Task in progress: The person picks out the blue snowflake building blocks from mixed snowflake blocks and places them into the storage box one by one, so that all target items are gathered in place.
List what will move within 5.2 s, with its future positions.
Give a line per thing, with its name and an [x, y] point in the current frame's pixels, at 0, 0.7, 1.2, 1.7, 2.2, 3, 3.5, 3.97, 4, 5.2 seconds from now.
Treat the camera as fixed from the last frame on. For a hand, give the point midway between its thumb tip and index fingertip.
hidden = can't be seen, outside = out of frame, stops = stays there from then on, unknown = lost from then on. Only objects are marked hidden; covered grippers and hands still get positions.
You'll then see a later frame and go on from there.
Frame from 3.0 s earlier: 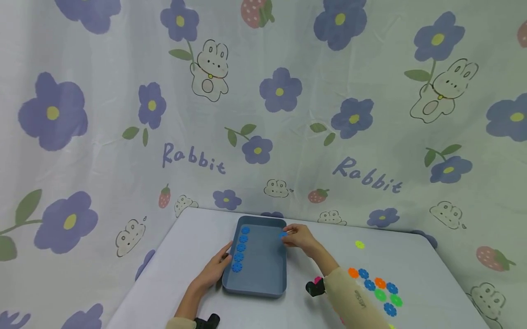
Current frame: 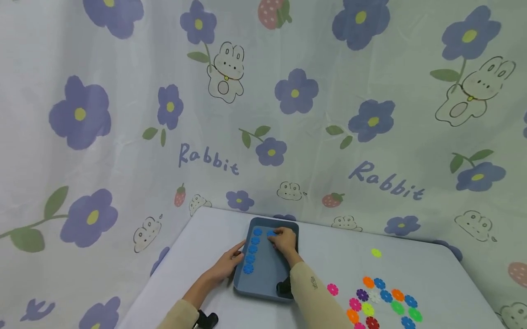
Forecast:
blue snowflake block: [380, 283] [380, 283] [380, 283] [380, 283] [380, 283] [380, 283] [380, 283] [379, 281] [379, 281] [364, 269]
right hand: [266, 238] [266, 238] [266, 233] [292, 228] [341, 240] [382, 282] [379, 286] [378, 286] [378, 286] [363, 269]

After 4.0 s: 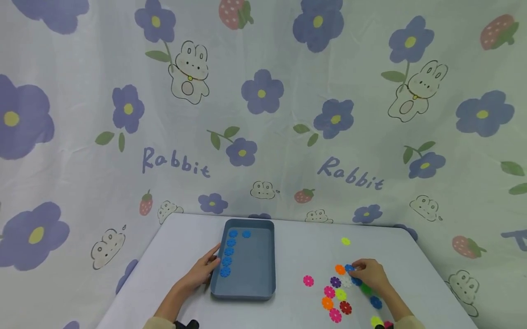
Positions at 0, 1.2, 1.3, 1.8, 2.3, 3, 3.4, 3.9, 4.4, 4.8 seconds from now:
blue snowflake block: [349, 269] [335, 259] [331, 257] [308, 252] [290, 245] [272, 238] [260, 236] [247, 238] [245, 240] [245, 243]
right hand: [349, 274] [334, 259] [330, 257] [306, 252] [288, 245] [269, 237] [256, 236] [244, 238] [242, 240] [241, 243]

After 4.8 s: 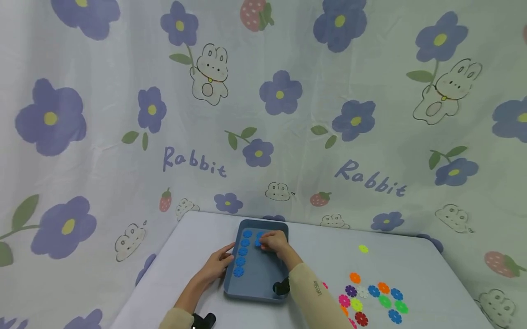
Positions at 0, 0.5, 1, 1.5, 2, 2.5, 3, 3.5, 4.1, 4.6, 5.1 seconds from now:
right hand: [255, 243] [255, 245] [256, 248] [255, 249] [254, 248] [254, 248] [255, 249] [254, 242] [277, 245] [329, 261] [363, 277]

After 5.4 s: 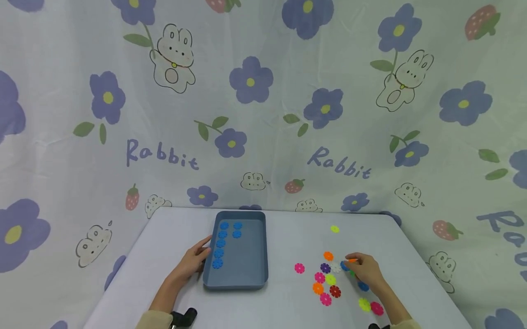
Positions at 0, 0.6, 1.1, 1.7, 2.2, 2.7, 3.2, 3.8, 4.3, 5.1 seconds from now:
blue snowflake block: [345, 266] [345, 266] [344, 265] [336, 263] [314, 259] [296, 253] [280, 246] [261, 246] [249, 246] [238, 242]
right hand: [343, 264] [346, 270] [344, 270] [335, 264] [311, 257] [293, 252] [276, 244] [256, 244] [245, 244] [234, 242]

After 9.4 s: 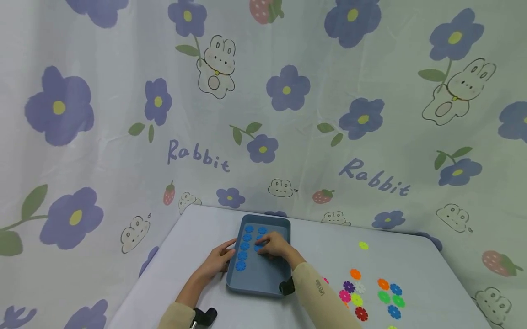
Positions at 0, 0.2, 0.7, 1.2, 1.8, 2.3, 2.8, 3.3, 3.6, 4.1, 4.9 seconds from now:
right hand: [251, 251] [251, 252] [255, 246] [285, 243] [331, 255] [366, 269] [396, 286] [404, 297] [400, 297] [398, 296] [395, 293]

